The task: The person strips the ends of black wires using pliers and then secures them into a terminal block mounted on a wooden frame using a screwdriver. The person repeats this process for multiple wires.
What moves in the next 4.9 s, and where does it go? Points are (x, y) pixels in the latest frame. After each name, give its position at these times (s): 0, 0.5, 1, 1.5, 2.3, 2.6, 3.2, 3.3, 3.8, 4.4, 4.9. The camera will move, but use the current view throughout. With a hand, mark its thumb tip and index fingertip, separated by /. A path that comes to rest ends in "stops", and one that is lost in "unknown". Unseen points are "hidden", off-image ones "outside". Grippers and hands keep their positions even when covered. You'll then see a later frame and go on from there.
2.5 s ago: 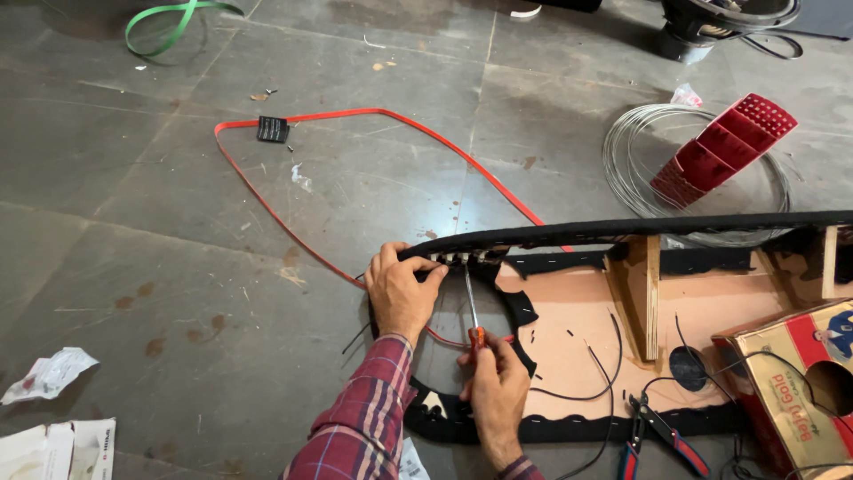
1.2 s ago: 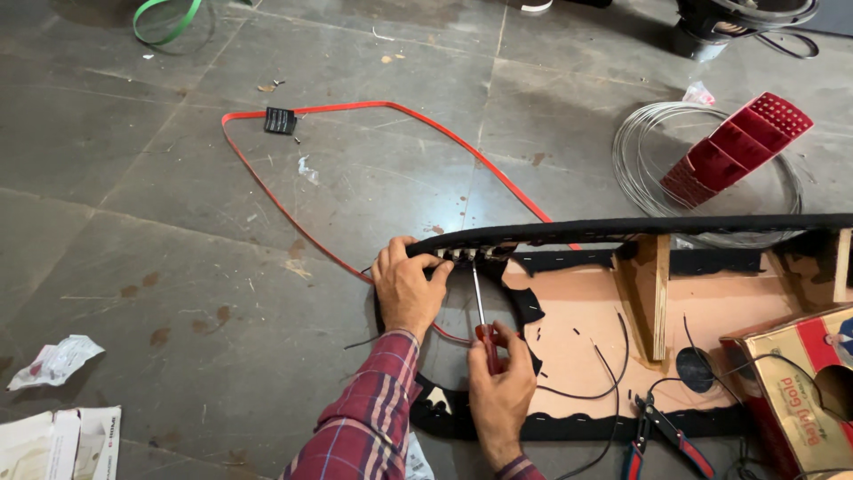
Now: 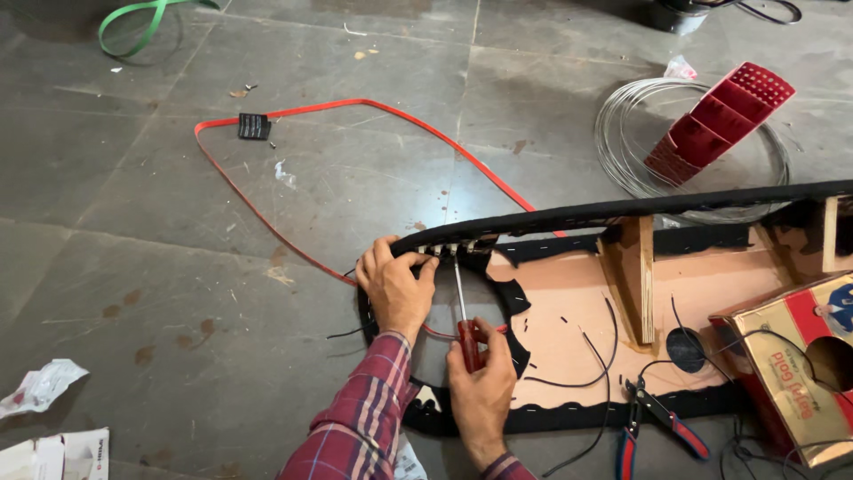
left hand: (436, 262)/(427, 264) (436, 262)/(428, 265) (438, 262)/(428, 264) (440, 262)/(429, 263) (437, 261)/(426, 261) (437, 262)/(426, 261) (437, 261)/(427, 262) (437, 261)/(427, 262) (437, 263)/(427, 263) (450, 266)/(423, 228) (451, 260)/(428, 224)
right hand: (456, 344)/(479, 321) (473, 336)/(466, 332) (452, 341)/(474, 333) (468, 336)/(466, 330) (470, 331)/(461, 335) (469, 331)/(465, 334) (475, 331)/(464, 334) (480, 329)/(457, 333) (477, 328)/(462, 329) (457, 341)/(468, 326) (459, 340)/(471, 326)

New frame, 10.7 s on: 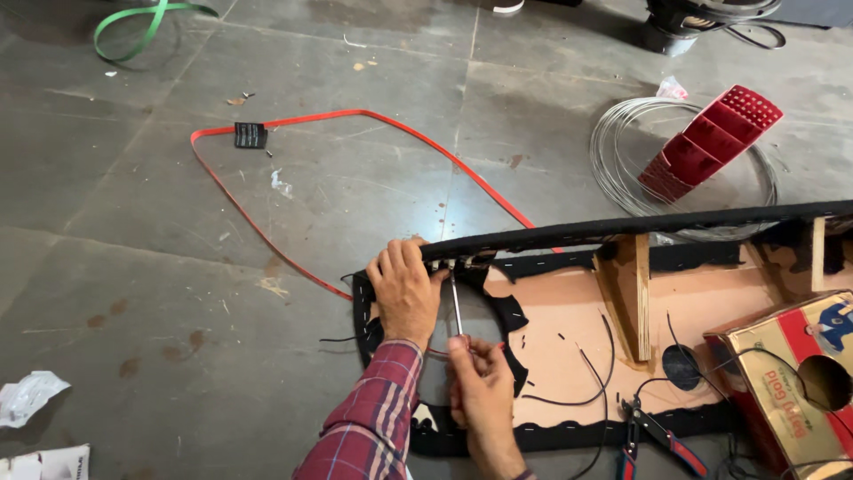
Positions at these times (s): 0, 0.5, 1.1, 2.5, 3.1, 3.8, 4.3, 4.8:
red-handled screwdriver: (461, 343) (462, 343) (461, 343) (461, 343) (621, 339) (841, 403) (800, 436) outside
short black wire: hidden hidden hidden hidden (599, 415) (694, 383) outside outside
left hand: (446, 270)/(420, 243) (444, 269)/(418, 241) (445, 269)/(419, 244) (448, 270)/(420, 247) (510, 319)/(502, 291) (673, 373)/(652, 370) (769, 467)/(753, 454) outside
right hand: (461, 345)/(461, 344) (462, 345)/(453, 339) (461, 340)/(451, 347) (465, 336)/(445, 354) (610, 310)/(610, 326) (796, 402)/(786, 400) (756, 447)/(759, 430) outside

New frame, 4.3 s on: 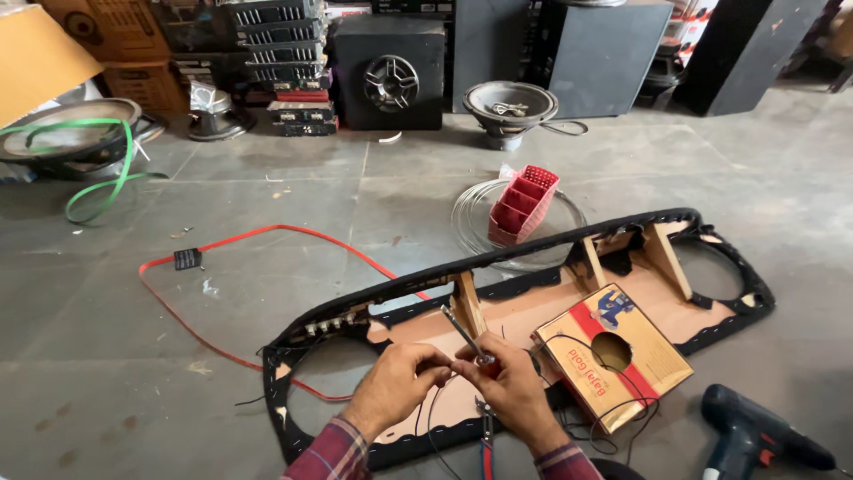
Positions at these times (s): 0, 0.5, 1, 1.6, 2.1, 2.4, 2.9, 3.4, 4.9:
red-handled screwdriver: (481, 356) (443, 374) (399, 364) (401, 363) (392, 362) (401, 354) (411, 351) (406, 355) (402, 376)
short black wire: (443, 364) (394, 391) (341, 373) (342, 370) (340, 368) (348, 361) (328, 354) (337, 354) (342, 358)
left hand: (446, 372)/(447, 370) (407, 393)/(394, 389) (357, 386)/(355, 373) (366, 376)/(355, 363) (363, 374)/(348, 366) (367, 367)/(363, 368) (351, 359)/(350, 357) (353, 359)/(354, 353) (360, 364)/(370, 348)
right hand: (455, 368)/(462, 358) (413, 378)/(435, 385) (371, 366)/(390, 376) (377, 362)/(389, 368) (371, 362)/(387, 368) (377, 357)/(385, 361) (378, 360)/(382, 347) stops

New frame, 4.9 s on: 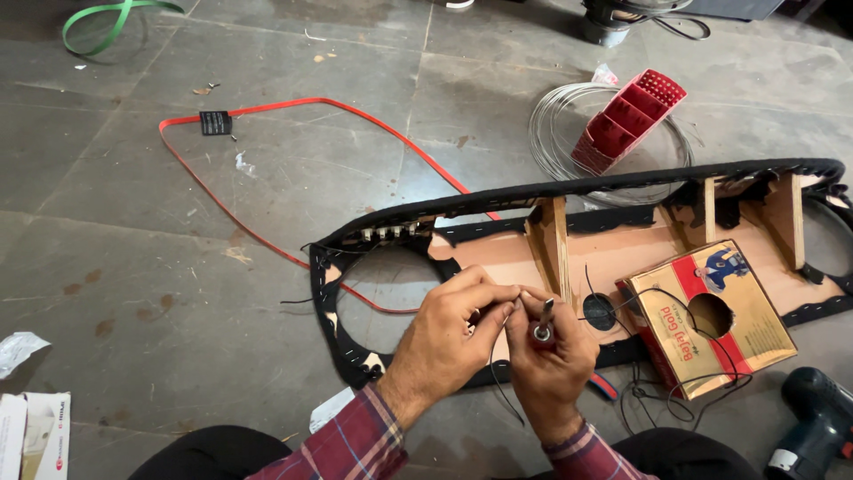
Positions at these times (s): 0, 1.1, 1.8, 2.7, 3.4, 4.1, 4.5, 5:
red-handled screwdriver: (544, 327) (566, 313) (572, 312) (571, 310) (381, 309) (391, 312) (390, 303) (389, 302)
short black wire: (504, 303) (494, 311) (499, 311) (496, 307) (282, 253) (333, 314) stops
left hand: (507, 308)/(516, 290) (493, 312)/(495, 305) (498, 313)/(504, 308) (498, 313)/(494, 306) (323, 243)/(318, 235) (352, 245)/(349, 242) stops
right hand: (514, 302)/(521, 294) (516, 315)/(511, 307) (521, 312)/(519, 306) (521, 310)/(517, 304) (380, 322)/(377, 308) (387, 319)/(389, 313) (391, 305)/(387, 301) (389, 306)/(388, 300)

